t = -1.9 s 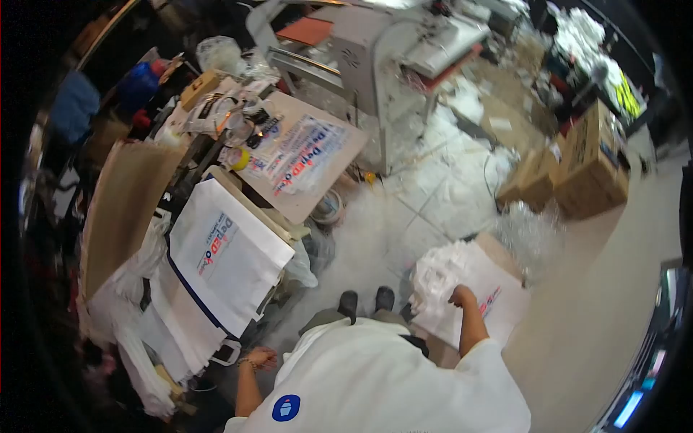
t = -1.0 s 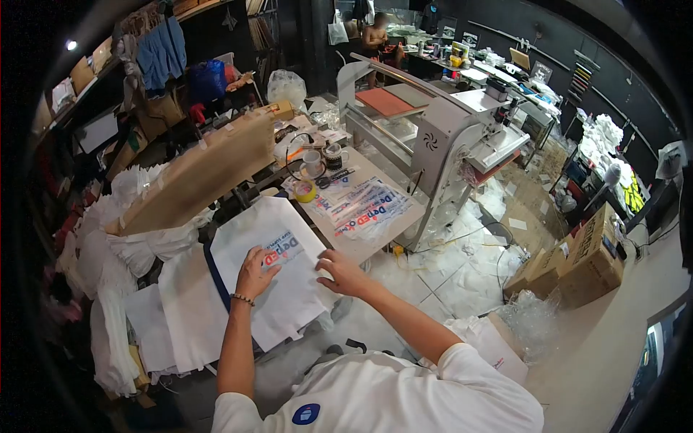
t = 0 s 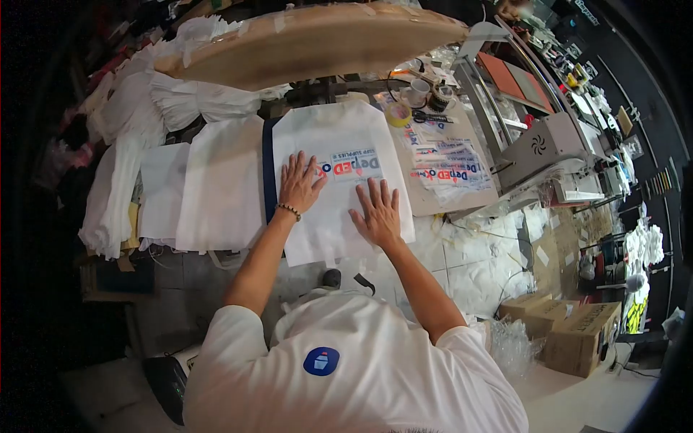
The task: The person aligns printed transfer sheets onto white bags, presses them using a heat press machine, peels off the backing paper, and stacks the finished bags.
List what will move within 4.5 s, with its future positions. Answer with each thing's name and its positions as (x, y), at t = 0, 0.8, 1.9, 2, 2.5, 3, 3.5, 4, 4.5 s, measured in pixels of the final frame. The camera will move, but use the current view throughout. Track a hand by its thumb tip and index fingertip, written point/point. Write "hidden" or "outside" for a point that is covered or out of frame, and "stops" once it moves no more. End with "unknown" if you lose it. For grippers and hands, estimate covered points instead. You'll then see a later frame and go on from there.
black power plug with cord: hidden hidden (437, 73) (425, 72) (421, 67) (420, 62) hidden hidden hidden
left hand: (323, 175)/(312, 153) (261, 93)/(305, 99) (437, 71)/(434, 74) (428, 68)/(425, 68) (420, 58)/(417, 59) (426, 66)/(423, 67) (481, 182)/(477, 180) (376, 176)/(353, 163) (330, 194)/(311, 176)
right hand: (353, 210)/(361, 183) (355, 210)/(364, 185) (507, 123)/(507, 125) (495, 105)/(496, 107) (424, 77)/(428, 70) (462, 71)/(465, 70) (471, 196)/(470, 190) (465, 228)/(463, 227) (358, 203)/(354, 176)

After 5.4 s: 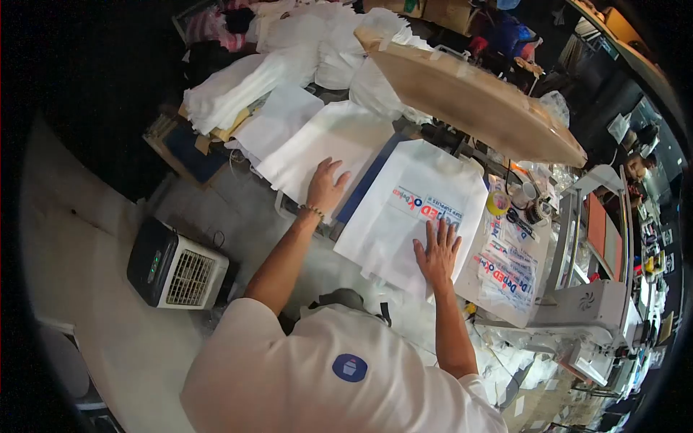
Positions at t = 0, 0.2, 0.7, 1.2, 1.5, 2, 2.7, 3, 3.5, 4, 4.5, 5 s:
left hand: (348, 171)/(340, 160) (338, 188)/(342, 172) (309, 211)/(331, 179) (313, 214)/(334, 179) (312, 215)/(336, 179) (379, 184)/(400, 165) (418, 215)/(431, 195) unknown
right hand: (417, 240)/(432, 220) (418, 240)/(432, 220) (413, 211)/(436, 202) (416, 212)/(439, 204) (417, 214)/(440, 207) (428, 225)/(452, 221) (432, 244)/(453, 241) (432, 243)/(454, 240) (420, 245)/(455, 240) (445, 339)/(442, 343) (413, 415)/(405, 416) (440, 422)/(433, 420)

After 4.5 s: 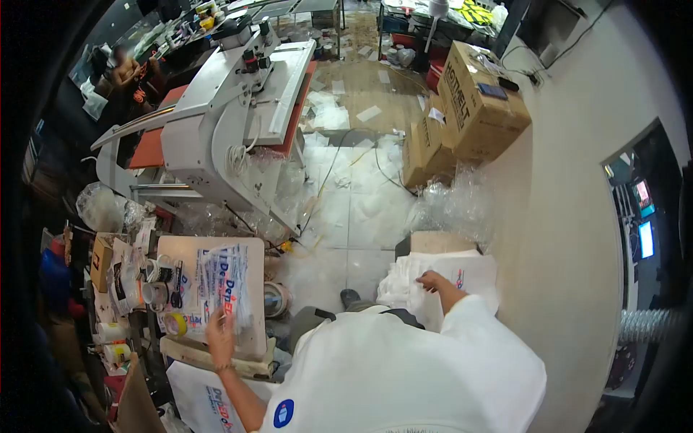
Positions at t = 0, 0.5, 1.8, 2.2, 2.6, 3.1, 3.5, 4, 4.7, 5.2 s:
left hand: (231, 315)/(222, 308) (332, 213)/(331, 207) (328, 179)/(334, 192) (345, 199)/(346, 206) (352, 212)/(354, 218) (347, 226)/(350, 232) (368, 248)/(370, 252) (380, 251)/(382, 254) (377, 252)/(377, 254) (367, 260)/(366, 262)
right hand: (413, 278)/(418, 280) (409, 246)/(410, 253) (396, 129)/(396, 132) (363, 126)/(362, 134) (354, 138)/(356, 142) (358, 154)/(353, 160) (356, 167)/(355, 172) (356, 180)/(357, 181) (356, 187)/(358, 188) (350, 188)/(346, 192)

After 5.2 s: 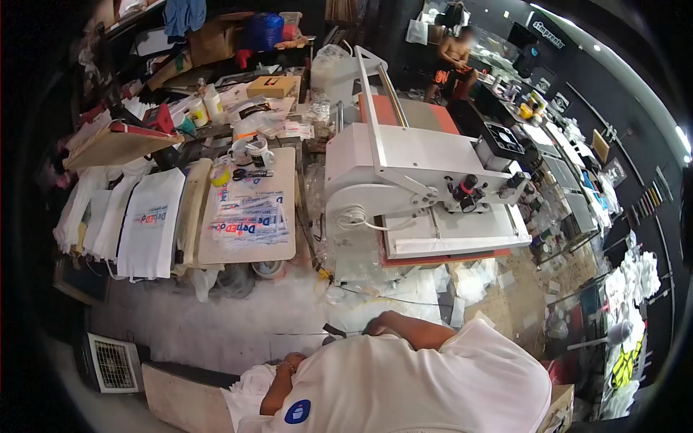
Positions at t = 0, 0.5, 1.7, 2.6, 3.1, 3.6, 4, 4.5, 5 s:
left hand: (305, 356)/(304, 355) (298, 364)/(302, 363) (191, 266)/(194, 257) (153, 217)/(147, 204) (148, 228)/(141, 217) (140, 224)/(137, 214) (138, 225)/(137, 216) (135, 216)/(133, 206) (135, 217)/(132, 208)
right hand: (368, 335)/(367, 330) (285, 303)/(282, 292) (241, 247)/(232, 217) (145, 230)/(147, 211) (148, 236)/(153, 217) (148, 235)/(155, 224) (149, 226)/(154, 215) (151, 226)/(159, 213) (151, 226)/(160, 213)

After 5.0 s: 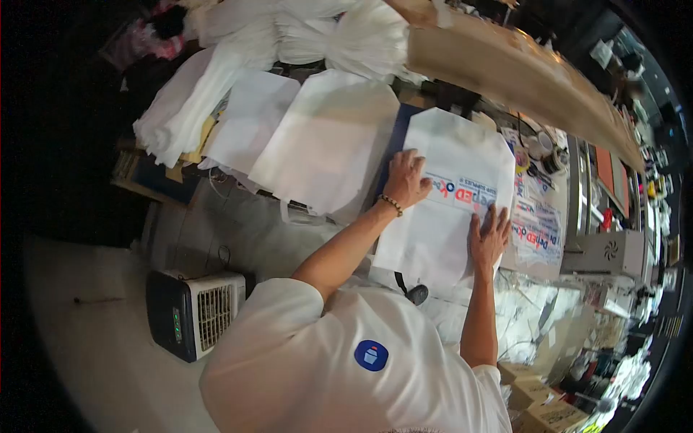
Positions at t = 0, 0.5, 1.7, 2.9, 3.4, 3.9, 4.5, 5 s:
left hand: (427, 177)/(423, 158) (426, 177)/(422, 160) (425, 176)/(429, 167) (440, 183)/(449, 167) (424, 182)/(429, 173) (422, 181)/(427, 173) (453, 66)/(487, 79) (466, 72)/(487, 86)

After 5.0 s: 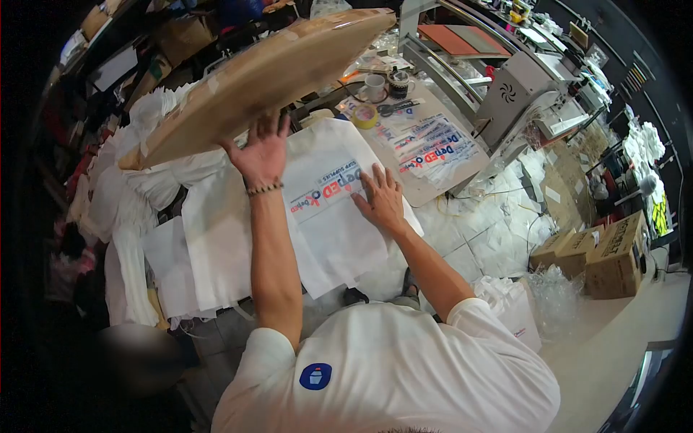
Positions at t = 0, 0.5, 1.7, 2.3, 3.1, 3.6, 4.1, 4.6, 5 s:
plain white cover sheet: (168, 266) (168, 266) (168, 266) (168, 266) (168, 266) (168, 266) (171, 271) (137, 274) (153, 305)
left hand: (212, 134)/(256, 111) (253, 176)/(292, 169) (240, 166)/(279, 147) (217, 147)/(245, 121) unknown

